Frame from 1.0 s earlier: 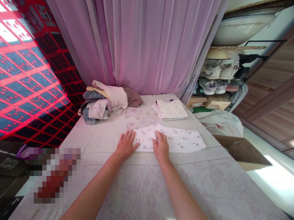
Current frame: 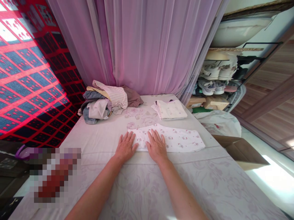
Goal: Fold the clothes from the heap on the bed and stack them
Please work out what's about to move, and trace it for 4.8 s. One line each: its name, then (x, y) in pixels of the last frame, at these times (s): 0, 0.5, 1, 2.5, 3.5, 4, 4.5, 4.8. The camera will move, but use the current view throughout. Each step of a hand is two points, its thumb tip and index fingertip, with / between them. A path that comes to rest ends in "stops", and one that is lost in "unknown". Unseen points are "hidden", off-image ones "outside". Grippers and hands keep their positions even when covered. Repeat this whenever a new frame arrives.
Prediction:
white floral pants: (168, 139) (167, 139) (168, 140) (178, 135) (147, 140) stops
left hand: (136, 143)/(136, 135) (130, 142)/(128, 142) (142, 134)/(141, 138) (139, 142)/(138, 141) (143, 153)/(140, 141) (144, 157)/(142, 143) (137, 151)/(138, 144) (135, 149)/(137, 145)
right hand: (148, 141)/(147, 133) (144, 144)/(143, 137) (141, 145)/(142, 130) (190, 134)/(192, 136) (141, 132)/(137, 128) (131, 132)/(127, 129) (151, 128)/(153, 127) (158, 137)/(160, 138)

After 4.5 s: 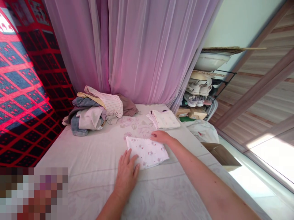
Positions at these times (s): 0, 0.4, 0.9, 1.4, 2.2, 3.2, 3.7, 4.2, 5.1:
white floral pants: (147, 152) (147, 151) (152, 126) (160, 121) (167, 117) (143, 135) (143, 135) (142, 132) (164, 109)
left hand: (138, 165)/(138, 157) (135, 163)/(136, 158) (130, 159)/(129, 151) (131, 161)/(131, 152) (130, 162)/(131, 153) (130, 161)/(130, 152) (131, 162)/(131, 152) (131, 161)/(132, 153) (130, 162)/(132, 154)
right hand: (150, 139)/(151, 138) (157, 148)/(159, 149) (159, 117)/(159, 116) unknown

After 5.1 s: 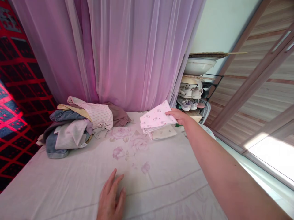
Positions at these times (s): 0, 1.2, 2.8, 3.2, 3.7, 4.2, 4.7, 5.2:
white floral pants: (158, 117) hidden (162, 123) (162, 109) (163, 124) (162, 127) (161, 124) (161, 124)

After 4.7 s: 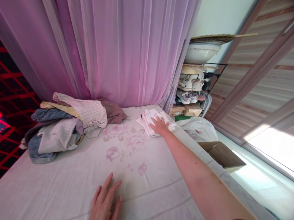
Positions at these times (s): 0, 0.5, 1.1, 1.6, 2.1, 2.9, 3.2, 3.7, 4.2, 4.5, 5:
left hand: (116, 199)/(120, 184) (115, 200)/(120, 185) (118, 195)/(122, 183) (118, 193)/(123, 182) outside/(114, 199) outside (100, 207)/(99, 213) (101, 200)/(100, 208) (102, 202)/(101, 208) (101, 203)/(101, 209) (97, 195)/(96, 205)
right hand: (149, 123)/(152, 118) (147, 120)/(149, 116) (156, 123)/(157, 120) (145, 183)/(139, 178) (162, 203)/(152, 197) (152, 188)/(144, 182) (145, 175)/(139, 172) (149, 175)/(144, 170) (148, 178)/(144, 171) (147, 179)/(143, 172) (143, 169)/(140, 164)

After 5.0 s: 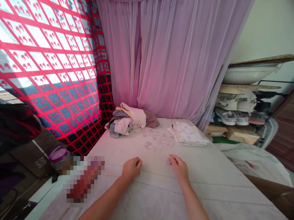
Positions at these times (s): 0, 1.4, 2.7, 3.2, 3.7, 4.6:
pink striped pants: (137, 116) (139, 115) (140, 116) (150, 140) (160, 156) (165, 166)
left hand: (140, 161)/(139, 167) (143, 126)/(142, 125) (153, 134)/(149, 137) (148, 160)/(148, 152) (142, 166)/(145, 160) (141, 159)/(143, 150)
right hand: (171, 157)/(168, 155) (164, 151)/(160, 151) (162, 152)/(166, 145) (169, 154)/(165, 153) (195, 160)/(183, 157) (195, 171)/(184, 169)

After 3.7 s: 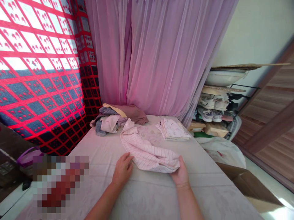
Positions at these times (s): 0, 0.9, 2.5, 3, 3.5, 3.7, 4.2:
pink striped pants: (148, 153) (153, 164) (153, 157) (153, 163) (158, 165) (158, 164) (158, 157)
left hand: (130, 164)/(133, 157) (129, 157)/(131, 148) (118, 137)/(114, 139) (115, 147)/(113, 142) (114, 147)/(113, 143) (119, 148)/(118, 146) (114, 132)/(111, 130)
right hand: (179, 155)/(169, 152) (179, 165)/(169, 164) (194, 143)/(194, 142) (181, 162)/(185, 158) (188, 160)/(191, 161) (184, 150)/(186, 148) unknown

